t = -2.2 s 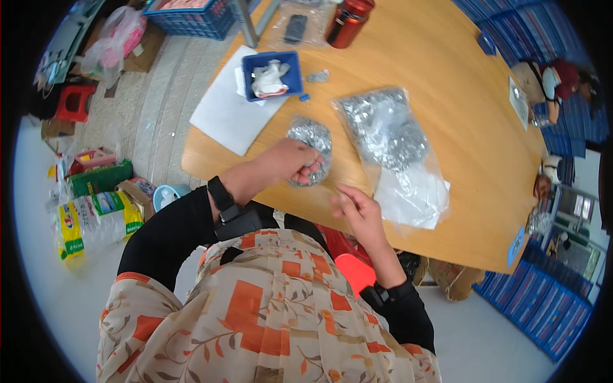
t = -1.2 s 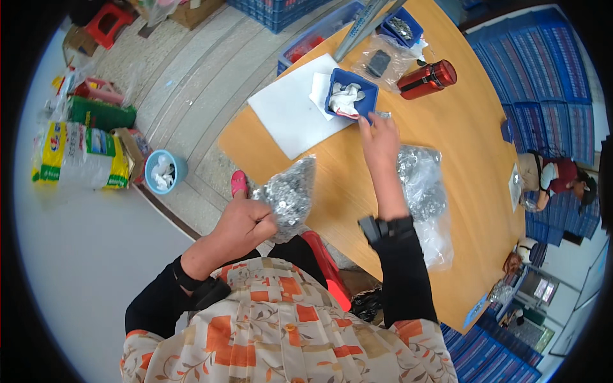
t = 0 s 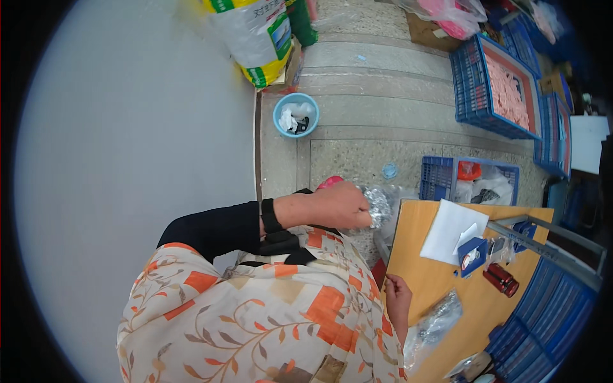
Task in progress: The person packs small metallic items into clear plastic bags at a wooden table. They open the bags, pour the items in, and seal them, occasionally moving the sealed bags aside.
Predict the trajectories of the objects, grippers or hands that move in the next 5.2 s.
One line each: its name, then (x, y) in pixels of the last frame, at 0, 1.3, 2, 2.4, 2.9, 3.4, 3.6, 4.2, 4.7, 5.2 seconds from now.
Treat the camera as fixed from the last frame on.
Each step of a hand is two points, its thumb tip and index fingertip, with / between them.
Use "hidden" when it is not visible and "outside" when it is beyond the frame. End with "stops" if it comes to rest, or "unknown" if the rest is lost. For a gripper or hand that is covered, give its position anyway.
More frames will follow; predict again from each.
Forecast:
small bag of metal pieces: (377, 206) (351, 75) (360, 4) outside outside outside outside (355, 3) (353, 3) (353, 14)
left hand: (363, 219)/(352, 216) (346, 78)/(335, 87) (358, 11)/(354, 20) outside outside outside outside (365, 0)/(373, 7) (362, 1)/(371, 7) (358, 12)/(368, 15)
right hand: (388, 282)/(388, 278) (414, 191)/(415, 189) (450, 75)/(450, 77) outside outside outside outside outside outside outside

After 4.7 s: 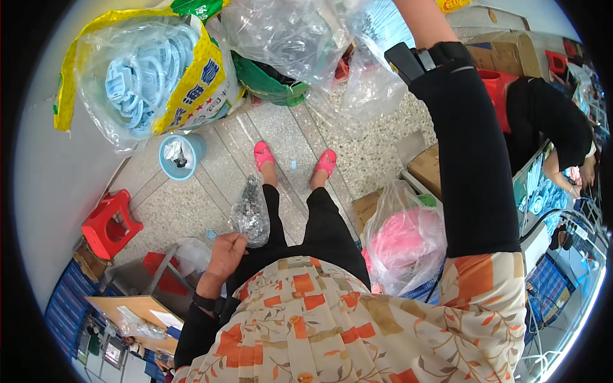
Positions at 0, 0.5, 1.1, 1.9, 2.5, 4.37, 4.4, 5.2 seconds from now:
small bag of metal pieces: (251, 214) (255, 204) (272, 175) (292, 188) (346, 161) (128, 264) (127, 265) (115, 323)
clear plastic bag: (350, 117) (350, 117) (350, 117) (411, 185) (368, 258) (114, 257) (113, 260) (113, 297)
left hand: (245, 236)/(243, 248) (245, 222)/(246, 235) (262, 190)/(261, 200) (273, 204)/(273, 220) (321, 172)/(316, 191) (127, 263)/(135, 257) (126, 264)/(132, 257) (111, 322)/(112, 315)
right hand: outside (338, 175)/(339, 173) (353, 130)/(349, 133) (397, 194)/(393, 188) (361, 259)/(343, 252) (104, 262)/(106, 261) (103, 266)/(105, 266) (101, 260)/(108, 256)

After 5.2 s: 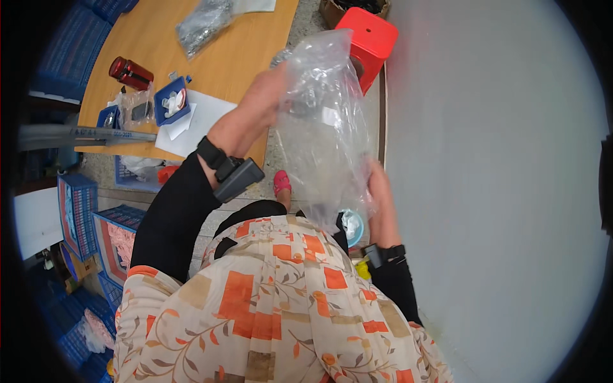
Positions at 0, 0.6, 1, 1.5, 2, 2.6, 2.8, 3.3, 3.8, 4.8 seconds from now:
small bag of metal pieces: (286, 65) (260, 25) (202, 7) outside (226, 22) (242, 33) (248, 25) (245, 14) (256, 9) (270, 2)
clear plastic bag: (323, 129) (316, 56) (299, 0) outside (216, 74) (223, 43) (226, 26) (223, 23) (238, 37) (247, 13)
left hand: (297, 62)/(305, 78) (257, 24)/(266, 33) (185, 5)/(192, 20) unknown
right hand: (370, 154)/(358, 152) (393, 86)/(389, 78) outside outside (246, 25)/(247, 28) (254, 10)/(253, 12) (257, 7)/(244, 8) (262, 20)/(247, 18) (269, 6)/(254, 5) outside

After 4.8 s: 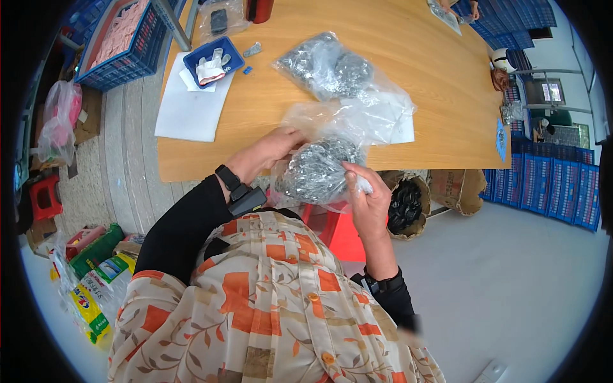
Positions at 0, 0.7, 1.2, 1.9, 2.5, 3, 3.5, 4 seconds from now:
small bag of metal pieces: (321, 171) (322, 172) (324, 160) (307, 163) (311, 152) (313, 158) (280, 127) (296, 145)
clear plastic bag: (319, 134) (319, 140) (308, 134) (287, 122) (297, 127) (298, 138) (270, 104) (263, 130)
left hand: (310, 136)/(313, 142) (295, 113)/(301, 120) (296, 117)/(296, 113) (273, 105)/(280, 116) (255, 141)/(256, 134) (304, 135)/(302, 129) (321, 164)/(330, 153) (284, 196)/(309, 148)
right hand: (348, 175)/(347, 164) (350, 180)/(348, 172) (348, 174)/(347, 164) (360, 170)/(356, 163) (358, 159)/(357, 152) (320, 170)/(315, 156) (301, 155)/(305, 136) (312, 167)/(312, 150)

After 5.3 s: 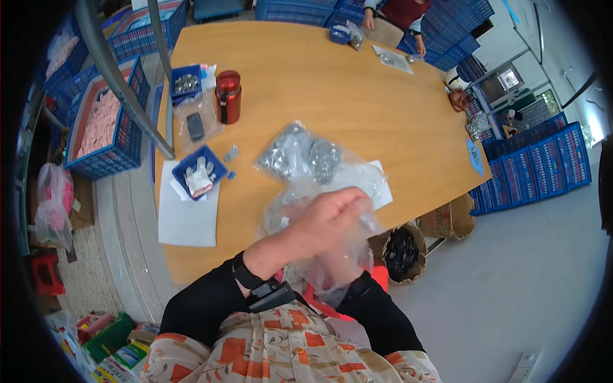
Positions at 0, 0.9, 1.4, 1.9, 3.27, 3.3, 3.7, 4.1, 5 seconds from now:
small bag of metal pieces: (292, 213) (297, 226) (292, 222) (297, 220) (314, 226) (322, 224) (460, 256) (337, 245) (275, 226)
clear plastic bag: (316, 235) (334, 219) (321, 205) (296, 195) (328, 234) (334, 233) (457, 256) (335, 245) (273, 222)
left hand: (361, 205)/(364, 210) (362, 155)/(362, 167) (318, 205)/(315, 154) (305, 222)/(307, 197) (318, 206)/(325, 195) (326, 201)/(335, 190) (479, 259)/(476, 236) (310, 240)/(339, 241) (260, 214)/(267, 208)
right hand: (302, 237)/(290, 217) (337, 280)/(361, 250) (323, 200)/(315, 193) (295, 224)/(309, 204) (331, 269)/(317, 270) (332, 269)/(314, 271) (396, 233)/(380, 219) (353, 219)/(342, 208) (330, 105)/(341, 82)

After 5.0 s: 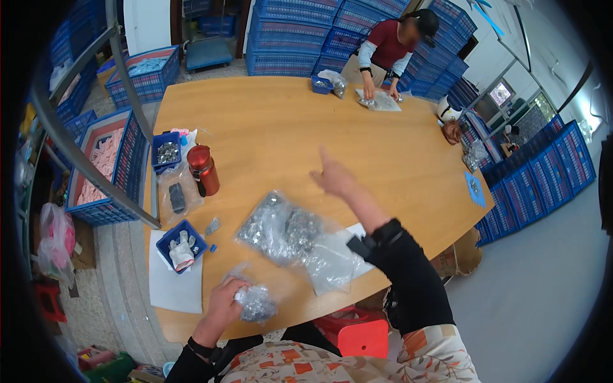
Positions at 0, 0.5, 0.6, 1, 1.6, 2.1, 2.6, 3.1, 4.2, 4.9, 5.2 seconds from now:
small bag of metal pieces: (257, 304) (269, 293) (270, 292) (271, 290) (268, 292) (268, 294) (265, 298) (271, 295) (267, 288) stops
clear plastic bag: (255, 300) (263, 290) (264, 289) (265, 288) (263, 289) (262, 292) (260, 294) (265, 292) (261, 283) stops
left hand: (242, 292)/(249, 287) (254, 291)/(256, 287) (253, 291)/(255, 288) (251, 290)/(253, 288) (251, 290)/(251, 284) (253, 287)/(253, 284) (256, 286)/(255, 281) (255, 287)/(254, 281) (252, 287)/(252, 276) (256, 286)/(253, 275) (259, 287)/(258, 281)
right hand: (313, 174)/(324, 146) (344, 114)/(344, 96) (345, 113)/(344, 95) (336, 118)/(336, 102) (284, 293)/(264, 283) (271, 291)/(261, 277) (263, 287)/(258, 280) (260, 279)/(258, 274) (272, 290)/(273, 279) (263, 284)/(267, 283) (263, 282)/(268, 282)

